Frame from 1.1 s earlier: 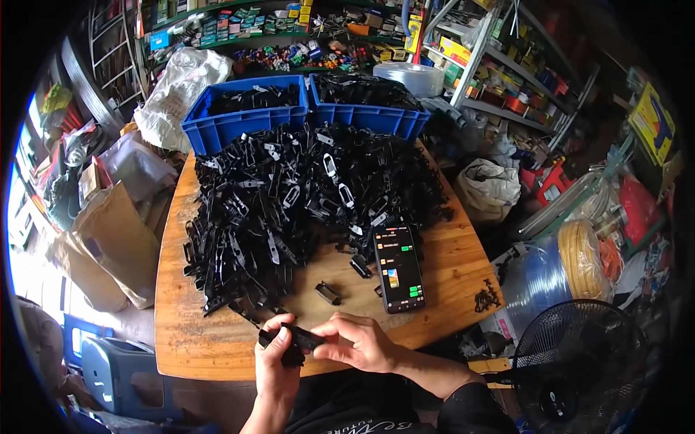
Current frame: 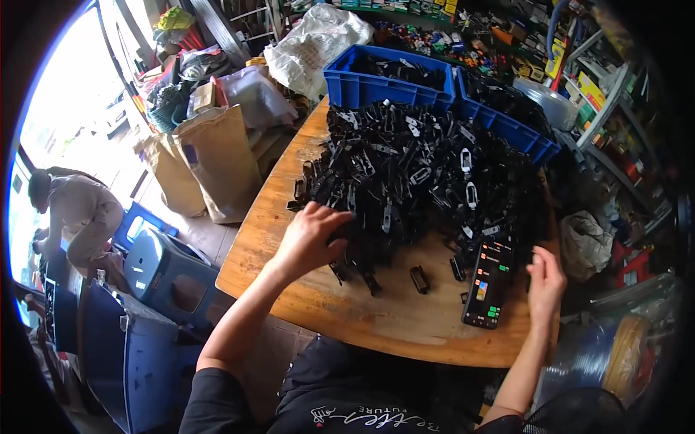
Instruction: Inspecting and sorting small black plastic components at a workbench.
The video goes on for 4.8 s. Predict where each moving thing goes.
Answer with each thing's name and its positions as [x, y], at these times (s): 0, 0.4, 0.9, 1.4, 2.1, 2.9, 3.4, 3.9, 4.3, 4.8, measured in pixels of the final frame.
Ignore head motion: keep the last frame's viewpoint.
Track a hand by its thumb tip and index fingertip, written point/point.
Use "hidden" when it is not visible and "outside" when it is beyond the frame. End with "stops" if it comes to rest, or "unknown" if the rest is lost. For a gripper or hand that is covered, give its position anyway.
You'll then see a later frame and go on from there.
black plastic clip half: [370, 282] [370, 282] [367, 284] [388, 300] [374, 303] [370, 299] [375, 300] [373, 298] [370, 301] [352, 282]
small dark spring: [465, 297] [465, 297] [429, 312] hidden hidden hidden hidden hidden hidden hidden
left hand: [337, 233]/[344, 213] [355, 283]/[367, 264] [350, 279]/[368, 262] [379, 308]/[381, 289] [382, 314]/[380, 285] [377, 309]/[377, 284] [379, 309]/[379, 288] [375, 307]/[377, 286] [374, 307]/[379, 286] [351, 291]/[355, 267]
right hand: [536, 258]/[533, 251] [425, 325]/[424, 313] [423, 316]/[433, 298] [423, 314]/[428, 310] [394, 300]/[403, 291] [382, 305]/[391, 284] [384, 300]/[392, 280] [382, 301]/[391, 276] [383, 307]/[395, 281] [409, 302]/[411, 291]

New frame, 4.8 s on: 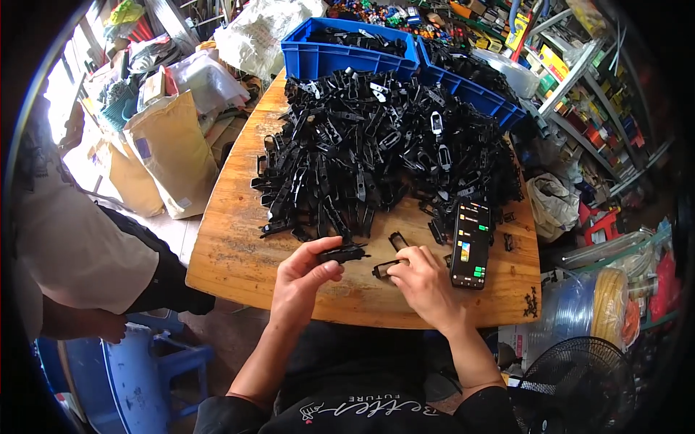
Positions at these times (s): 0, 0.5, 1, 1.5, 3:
black plastic clip half: [342, 254] [375, 271] [372, 270] [283, 256] [318, 273]
black plastic clip half: [387, 268] [381, 289] [383, 283] [293, 264] [319, 274]
left hand: [336, 266]/[336, 240] [366, 296]/[370, 255] [368, 288]/[364, 255] [285, 252]/[288, 249] [349, 273]/[347, 247]
right hand: [395, 272]/[397, 260] [386, 284]/[380, 288] [387, 278]/[386, 280] [332, 244]/[339, 220] [379, 254]/[386, 246]

